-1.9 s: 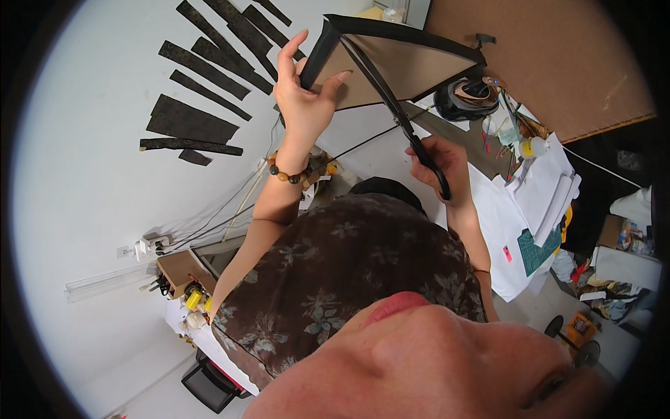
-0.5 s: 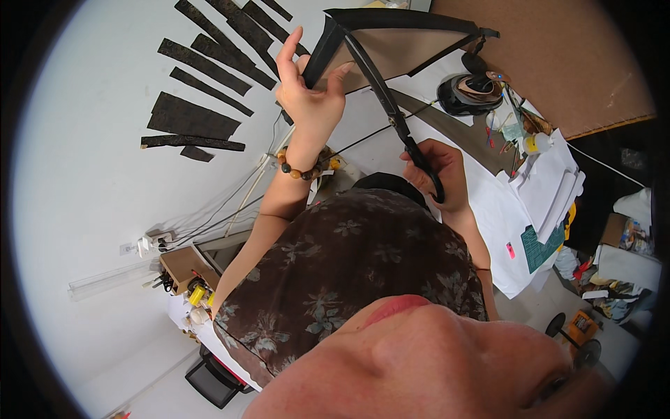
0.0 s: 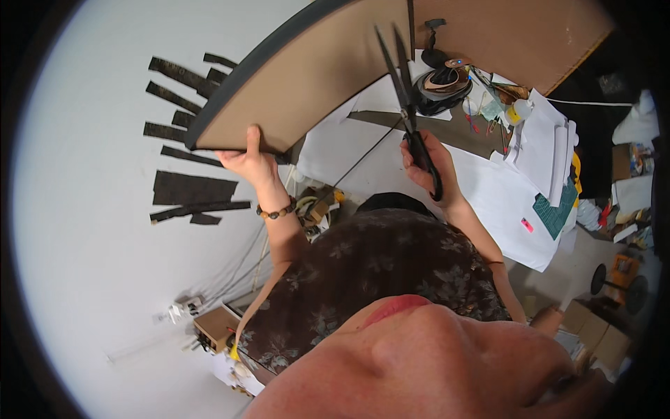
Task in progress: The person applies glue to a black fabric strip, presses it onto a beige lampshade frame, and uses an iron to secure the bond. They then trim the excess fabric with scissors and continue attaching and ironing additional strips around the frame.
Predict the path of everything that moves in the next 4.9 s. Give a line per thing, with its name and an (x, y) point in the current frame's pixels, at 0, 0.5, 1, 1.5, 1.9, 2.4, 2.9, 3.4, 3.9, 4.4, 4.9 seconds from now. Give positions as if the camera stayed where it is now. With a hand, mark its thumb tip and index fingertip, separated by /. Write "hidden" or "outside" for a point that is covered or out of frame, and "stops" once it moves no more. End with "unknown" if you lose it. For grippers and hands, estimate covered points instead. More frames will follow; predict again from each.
beige lampshade panel with black trim: (304, 73) (303, 75) (310, 78) (308, 79) (302, 75) (303, 66) (330, 67) (342, 84) (360, 97) (375, 110) (376, 112)
large black scissors: (409, 120) (434, 108) (432, 103) (425, 105) (429, 107) (483, 82) (494, 77) (485, 164) (482, 197) stops
left hand: (255, 124)/(221, 121) (245, 134)/(223, 128) (247, 136)/(226, 130) (246, 137)/(228, 131) (243, 137)/(224, 131) (256, 124)/(261, 115) (279, 125)/(292, 113) (293, 130)/(303, 123) (302, 130)/(313, 126) stops
right hand: (404, 171)/(402, 146) (433, 163)/(418, 148) (426, 155)/(416, 147) (422, 159)/(414, 156) (424, 163)/(418, 151) (434, 105)/(448, 95) (418, 90)/(443, 83) (472, 183)/(485, 181) (486, 153)/(487, 150) (486, 85)/(485, 84) (491, 88)/(492, 89)

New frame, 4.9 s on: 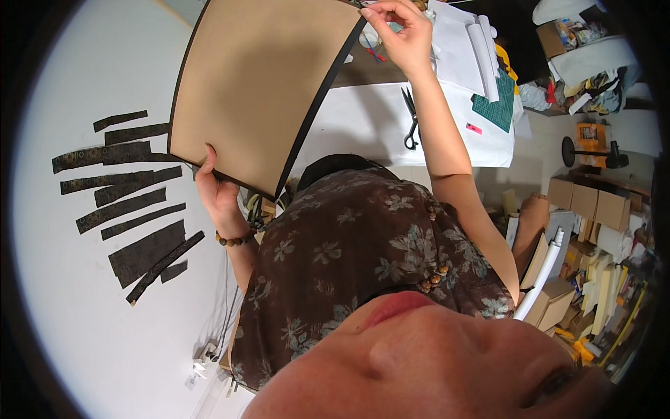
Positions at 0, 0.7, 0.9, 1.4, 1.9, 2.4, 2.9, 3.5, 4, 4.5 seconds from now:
beige lampshade panel with black trim: (259, 92) (240, 95) (244, 88) (241, 53) (218, 77) (227, 83) (240, 89) (247, 98) (244, 103) (231, 127)
left hand: (205, 148)/(216, 135) (194, 158)/(203, 145) (195, 147)/(204, 134) (237, 163)/(237, 95) (216, 111)/(208, 95) (231, 87)/(227, 73) (247, 84)/(241, 78) (240, 93)/(229, 87) (228, 103)/(220, 95) (231, 162)/(221, 153)
right hand: (369, 11)/(371, 11) (410, 133)/(399, 104) (372, 84)/(360, 58) (309, 62)/(303, 45) (335, 83)/(323, 86) (311, 92)/(318, 93) (314, 97)/(336, 91) (310, 112)/(338, 101) (318, 107)/(338, 102) (353, 23)/(356, 19)

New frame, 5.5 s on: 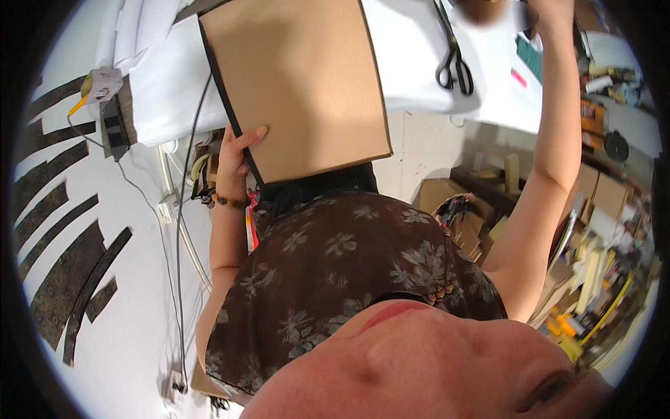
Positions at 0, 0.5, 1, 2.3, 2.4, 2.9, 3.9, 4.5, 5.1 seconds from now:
beige lampshade panel with black trim: (298, 84) (335, 88) (351, 95) (338, 135) (336, 135) (368, 128) (353, 140) (359, 112) (320, 81)
black and bronze clothes iron: (490, 10) (476, 205) (433, 209) (358, 202) (357, 202) (361, 228) (381, 224) (404, 214) (406, 196)
left hand: (262, 131)/(258, 109) (305, 105)/(308, 89) (320, 121)/(335, 105) (321, 109)/(364, 118) (321, 109)/(364, 115) (325, 104)/(364, 100) (352, 139)/(373, 129) (357, 146)/(359, 123) (336, 152)/(331, 121)
right hand: outside (510, 163)/(522, 167) (471, 173)/(488, 179) (378, 164)/(404, 156) (378, 161)/(404, 153) (386, 213)/(408, 195) (412, 170)/(440, 162) (410, 206)/(430, 195) (412, 192)/(436, 178)

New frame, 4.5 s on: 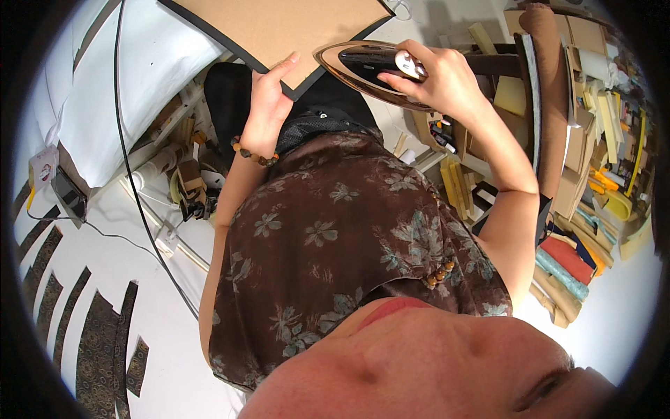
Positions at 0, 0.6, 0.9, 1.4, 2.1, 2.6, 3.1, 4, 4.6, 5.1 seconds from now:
beige lampshade panel with black trim: (277, 26) (215, 16) (186, 19) (209, 31) (214, 33) (213, 34) (221, 45) stops
black and bronze clothes iron: (377, 71) (350, 35) (385, 36) (378, 37) (374, 36) (337, 43) (367, 17) outside outside outside
left hand: (295, 57)/(285, 39) (273, 71)/(251, 47) (235, 71)/(210, 50) (249, 76)/(226, 56) (253, 77)/(241, 57) (251, 76)/(238, 58) (231, 94)/(219, 73) (237, 92)/(226, 70) (242, 94)/(230, 74) (246, 96)/(236, 76)
right hand: (387, 79)/(402, 56) (376, 55)/(393, 27) (402, 35)/(420, 28) (385, 23)/(401, 17) (371, 13)/(393, 10) (331, 30)/(354, 14) outside outside outside outside

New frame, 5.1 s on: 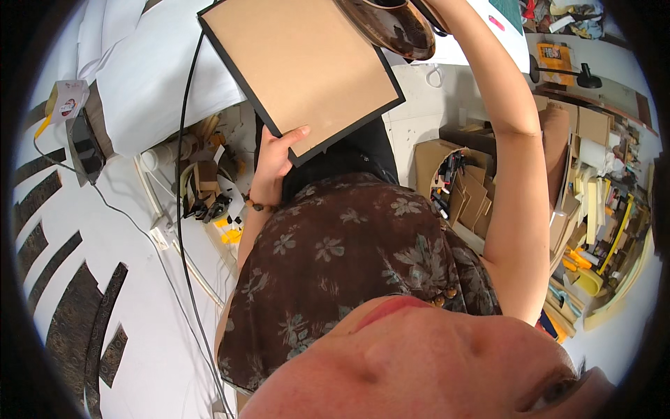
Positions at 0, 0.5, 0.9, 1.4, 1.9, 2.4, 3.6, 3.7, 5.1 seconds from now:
beige lampshade panel with black trim: (301, 68) (303, 66) (255, 41) (225, 18) outside (298, 12) outside outside outside
black and bronze clothes iron: (393, 23) (396, 12) outside outside hidden hidden hidden hidden hidden
left hand: (306, 130)/(300, 106) (307, 128)/(300, 105) (263, 134)/(248, 111) (245, 118)/(226, 97) (258, 133)/(249, 116) (269, 140)/(260, 120) outside unknown

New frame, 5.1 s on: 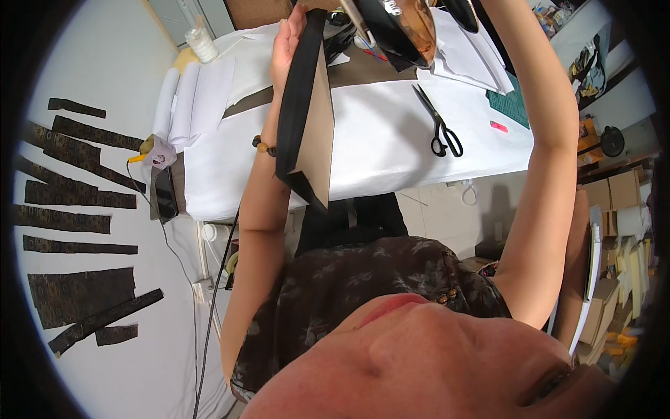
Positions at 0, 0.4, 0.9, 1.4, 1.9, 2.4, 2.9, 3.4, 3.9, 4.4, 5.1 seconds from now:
beige lampshade panel with black trim: (309, 110) (330, 115) (333, 120) (341, 128) (336, 149) (334, 155) (336, 158) (341, 156) (339, 158) (345, 136) (350, 128)
black and bronze clothes iron: (403, 29) (373, 49) (373, 72) (409, 84) (379, 107) (391, 120) (402, 127) (403, 125) (395, 119) (397, 89) (390, 75)
left hand: (256, 31)/(287, 13) (297, 22)/(334, 22) (299, 14)/(333, 3) (252, 37)/(317, 22) (270, 41)/(315, 23) (278, 40)/(328, 29) (305, 102)/(323, 86) (320, 99)/(334, 89) (318, 104)/(323, 84) (293, 5)/outside (298, 16)/(341, 9)
right hand: outside outside (381, 0)/(378, 18) outside (422, 9)/(423, 22) (491, 45)/(479, 34) (516, 67)/(497, 35) (511, 63)/(499, 27) (476, 67)/(481, 42) outside/(439, 1) outside/(405, 14)

